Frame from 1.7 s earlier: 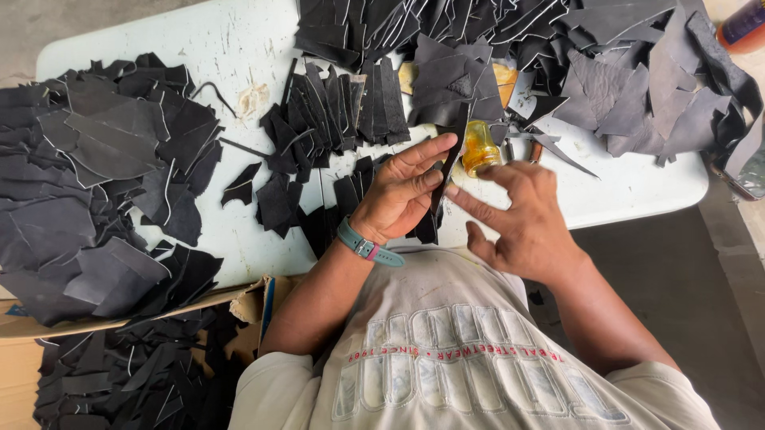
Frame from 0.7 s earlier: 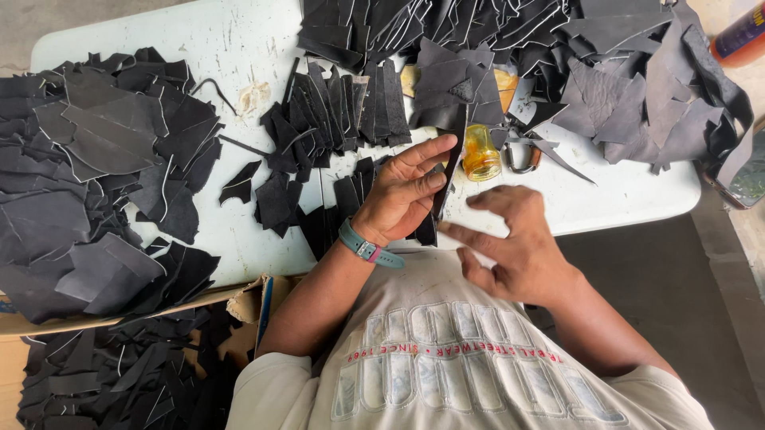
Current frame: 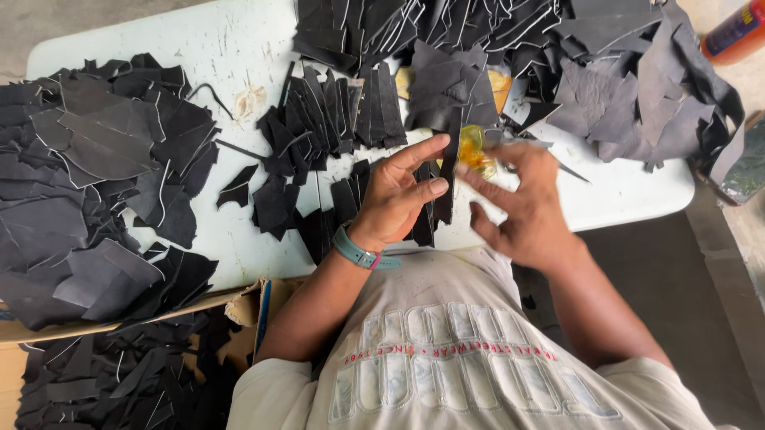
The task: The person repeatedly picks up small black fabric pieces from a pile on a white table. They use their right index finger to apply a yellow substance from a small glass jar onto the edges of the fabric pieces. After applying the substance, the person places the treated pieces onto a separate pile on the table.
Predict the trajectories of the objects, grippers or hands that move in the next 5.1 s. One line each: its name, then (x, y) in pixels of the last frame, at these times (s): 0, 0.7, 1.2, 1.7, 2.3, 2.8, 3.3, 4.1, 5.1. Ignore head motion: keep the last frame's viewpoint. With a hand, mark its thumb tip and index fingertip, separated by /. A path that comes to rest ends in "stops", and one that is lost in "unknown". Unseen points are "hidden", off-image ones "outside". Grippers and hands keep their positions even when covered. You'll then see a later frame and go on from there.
angular black fabric piece: (538, 113) (538, 113) (538, 113) (538, 113) (557, 115) (483, 149) (448, 154) (454, 173) (440, 157)
left hand: (443, 187)/(443, 142) (433, 177)/(422, 158) (397, 119)/(398, 108) (383, 203)/(385, 199) (386, 187)/(385, 175) (475, 149)/(474, 139) (443, 166)/(445, 142) (442, 185)/(455, 154) (438, 177)/(440, 134)
right hand: (478, 208)/(464, 170) (477, 227)/(472, 195) (538, 188)/(547, 156) (562, 150)/(583, 104) (563, 124)/(588, 73) (511, 173)/(531, 120) (493, 206)/(482, 181) (488, 214)/(459, 183) (481, 223)/(458, 190)

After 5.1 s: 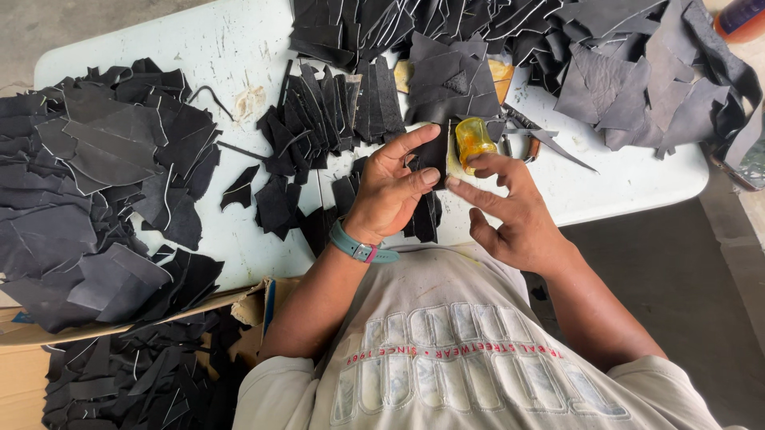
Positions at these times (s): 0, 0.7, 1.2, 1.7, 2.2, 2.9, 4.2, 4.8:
angular black fabric piece: (432, 155) (434, 164) (437, 166) (441, 173) (440, 174) (440, 171) (334, 246) (334, 246)
left hand: (433, 175)/(433, 131) (428, 185)/(437, 146) (432, 180)/(440, 148) (436, 186)/(445, 156) (434, 184)/(442, 155) (433, 180)/(440, 150) (279, 189)/(272, 185) (269, 205)/(265, 197)
right hand: (480, 219)/(454, 187) (507, 189)/(481, 172) (498, 204)/(476, 176) (494, 192)/(464, 159) (475, 215)/(453, 186) (471, 225)/(443, 212) (476, 213)/(467, 185) (524, 173)/(523, 143)

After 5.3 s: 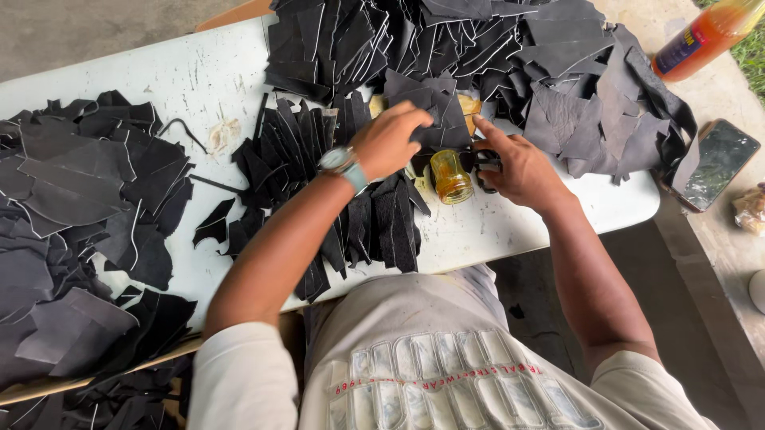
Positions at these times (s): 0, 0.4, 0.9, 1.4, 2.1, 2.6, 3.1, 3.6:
thin pointed fabric scrap: hidden hidden (533, 187) (535, 163) hidden hidden hidden hidden
narrow dark gray fabric piece: hidden hidden (426, 127) (417, 104) (413, 162) (409, 161) (390, 145) (399, 160)
left hand: (418, 144)/(430, 123) (428, 115)/(429, 115) (418, 145)/(422, 128) (422, 105)/(424, 94) (417, 184)/(412, 159) (410, 165)/(411, 157) (392, 145)/(383, 129) (400, 178)/(402, 155)
right hand: (482, 175)/(479, 112) (493, 139)/(508, 83) (532, 178)/(547, 110) (543, 176)/(544, 125) (484, 129)/(487, 78) (541, 153)/(551, 93) (488, 233)/(467, 194) (475, 220)/(462, 184)

